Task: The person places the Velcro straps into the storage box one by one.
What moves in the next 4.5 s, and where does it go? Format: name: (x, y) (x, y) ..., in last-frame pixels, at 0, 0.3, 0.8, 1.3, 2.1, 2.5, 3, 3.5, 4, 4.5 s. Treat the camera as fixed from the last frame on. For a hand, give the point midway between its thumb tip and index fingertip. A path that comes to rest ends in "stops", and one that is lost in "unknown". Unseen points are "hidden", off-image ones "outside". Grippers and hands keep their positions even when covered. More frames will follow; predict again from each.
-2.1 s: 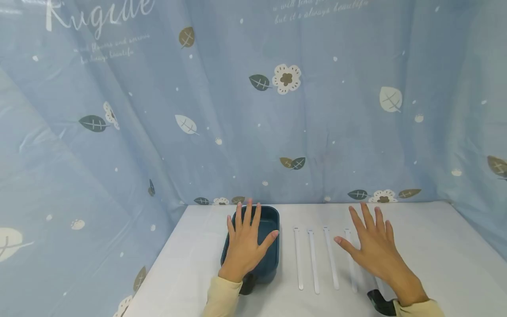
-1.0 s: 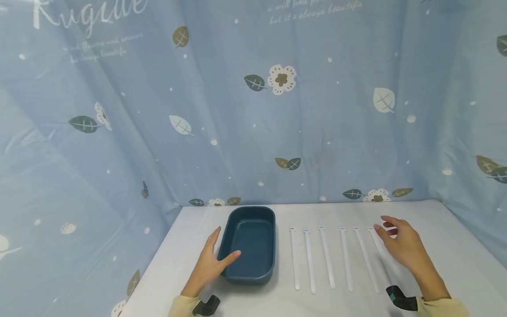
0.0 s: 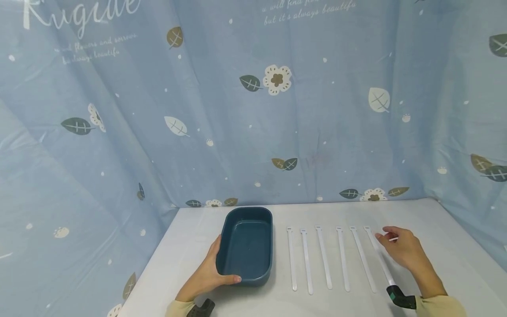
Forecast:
dark teal storage box: (246, 246) (247, 245) (251, 242) (251, 241) (251, 242) (251, 242) (251, 241) (252, 242) stops
white Velcro strap: (380, 257) (380, 257) (380, 257) (380, 257) (382, 258) (380, 257) (378, 256) (375, 252) (370, 248) (362, 245)
right hand: (383, 234) (383, 239) (383, 248) (381, 254) (384, 257) (381, 256) (379, 255) (376, 248) (372, 243) (365, 241)

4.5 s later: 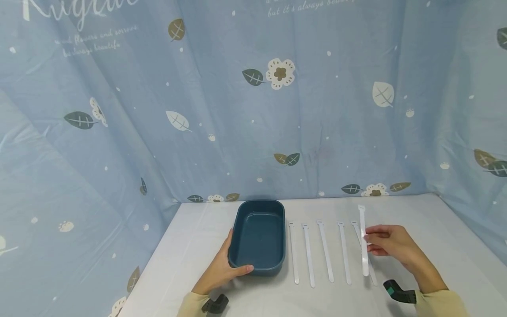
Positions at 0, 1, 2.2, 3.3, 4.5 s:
white Velcro strap: (364, 240) (331, 234) (296, 227) (272, 227) (255, 231)
right hand: (367, 236) (334, 231) (297, 224) (273, 224) (254, 228)

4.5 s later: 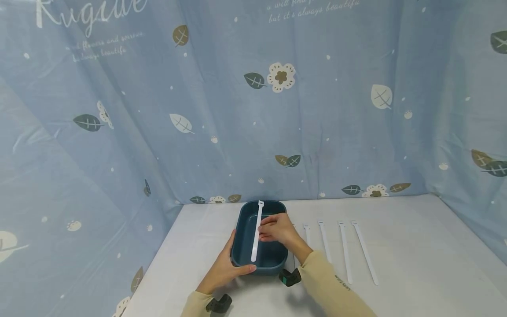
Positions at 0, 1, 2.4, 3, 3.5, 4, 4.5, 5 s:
white Velcro strap: (257, 231) (253, 234) (250, 237) (249, 238) stops
right hand: (256, 228) (252, 232) (250, 238) (250, 237) (248, 238) (248, 240) (247, 239) (250, 226)

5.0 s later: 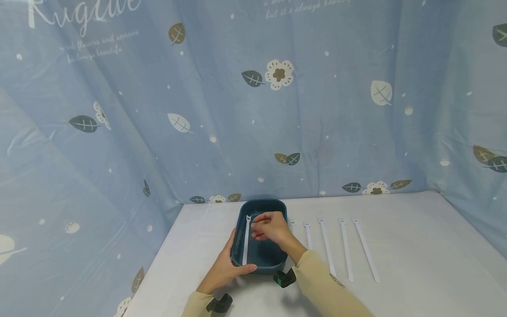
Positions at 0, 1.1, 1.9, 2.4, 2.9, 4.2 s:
right hand: (250, 226) (307, 199) (354, 201) (365, 206) (368, 212) (368, 224)

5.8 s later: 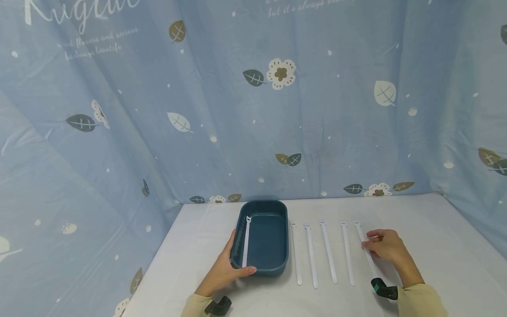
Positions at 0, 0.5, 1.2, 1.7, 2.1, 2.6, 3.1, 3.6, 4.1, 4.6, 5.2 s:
white Velcro strap: (367, 252) (367, 251) (365, 249) (362, 244) (358, 243) (348, 239) (327, 231) (313, 228) (299, 225) (287, 225) (276, 225)
right hand: (368, 242) (368, 243) (367, 238) (365, 233) (361, 233) (349, 228) (329, 220) (314, 217) (300, 214) (289, 215) (277, 215)

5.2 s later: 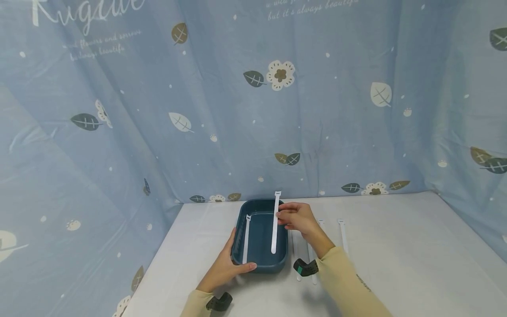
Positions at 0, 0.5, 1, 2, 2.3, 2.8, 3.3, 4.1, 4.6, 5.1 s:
white Velcro strap: (276, 222) (268, 224) (263, 225) (255, 229) (255, 231) (253, 233) (253, 233) (253, 234) (254, 240) (254, 240)
right hand: (276, 213) (269, 215) (264, 216) (255, 221) stops

